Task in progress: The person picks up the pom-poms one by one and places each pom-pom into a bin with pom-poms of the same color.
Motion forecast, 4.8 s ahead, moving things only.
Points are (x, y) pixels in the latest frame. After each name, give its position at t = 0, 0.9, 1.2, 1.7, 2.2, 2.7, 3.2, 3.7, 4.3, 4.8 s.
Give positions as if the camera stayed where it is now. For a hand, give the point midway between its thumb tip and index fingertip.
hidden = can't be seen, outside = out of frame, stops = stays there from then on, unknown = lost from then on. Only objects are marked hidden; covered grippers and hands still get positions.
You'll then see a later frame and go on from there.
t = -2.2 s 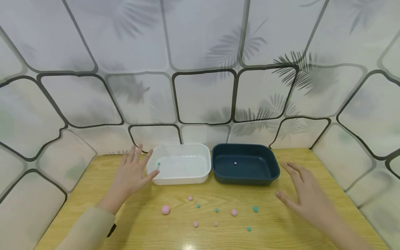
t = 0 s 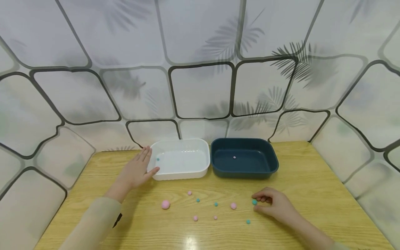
larger teal pom-pom: (254, 202) (254, 200) (252, 197) (241, 185) (226, 177) (213, 166) (202, 156) (196, 148) (194, 147) (196, 152)
right hand: (251, 202) (251, 201) (250, 197) (239, 185) (225, 178) (213, 167) (202, 157) (196, 149) stops

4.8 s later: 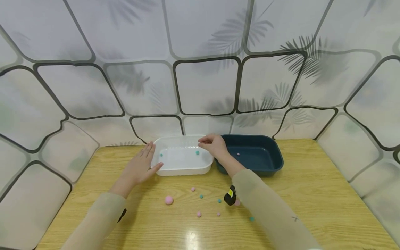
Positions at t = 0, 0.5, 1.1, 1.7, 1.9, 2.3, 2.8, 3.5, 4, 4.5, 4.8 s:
right hand: (199, 143) (204, 145) (220, 156) (231, 174) (236, 180) (246, 191) (251, 203) (250, 216) stops

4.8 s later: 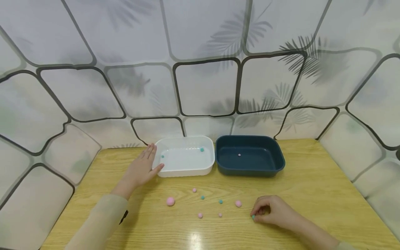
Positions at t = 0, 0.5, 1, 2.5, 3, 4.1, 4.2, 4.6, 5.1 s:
small teal pom-pom: (254, 217) (248, 201) (238, 178) (201, 148) (196, 145) (192, 156) stops
right hand: (252, 218) (247, 201) (237, 179) (201, 149) (195, 145) (200, 147) (201, 148) (205, 152) (208, 165)

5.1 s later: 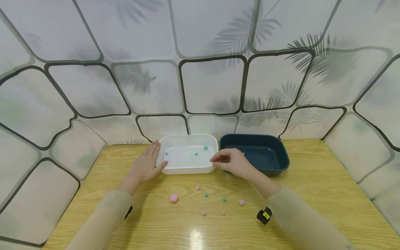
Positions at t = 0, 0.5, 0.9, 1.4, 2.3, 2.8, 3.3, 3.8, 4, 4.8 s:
small teal pom-pom: (224, 199) (224, 199) (224, 199) (224, 199) (224, 200) (223, 199) (224, 198) (223, 192) (221, 187) (208, 163)
right hand: (212, 163) (216, 179) (221, 187) (222, 193) (223, 200) (223, 200) (223, 199) (222, 193) (220, 188) (208, 164)

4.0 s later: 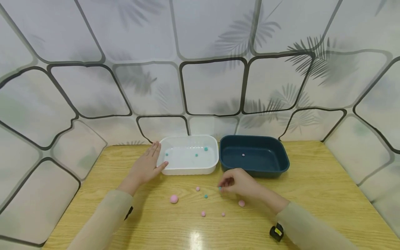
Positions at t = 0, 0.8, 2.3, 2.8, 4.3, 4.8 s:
small teal pom-pom: (221, 188) (209, 164) (187, 159) stops
right hand: (220, 189) (208, 165) (204, 146) (207, 151) (206, 188) (205, 195)

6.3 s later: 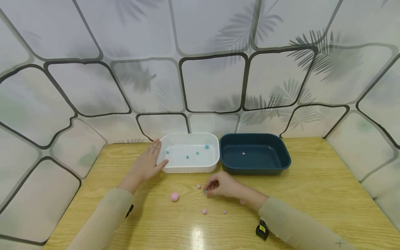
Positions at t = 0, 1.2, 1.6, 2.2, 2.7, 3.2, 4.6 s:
small teal pom-pom: (206, 192) (201, 168) (201, 156) (206, 144) (196, 158) stops
right hand: (205, 193) (200, 169) (201, 157) (205, 144) (205, 144) (206, 142) (255, 133)

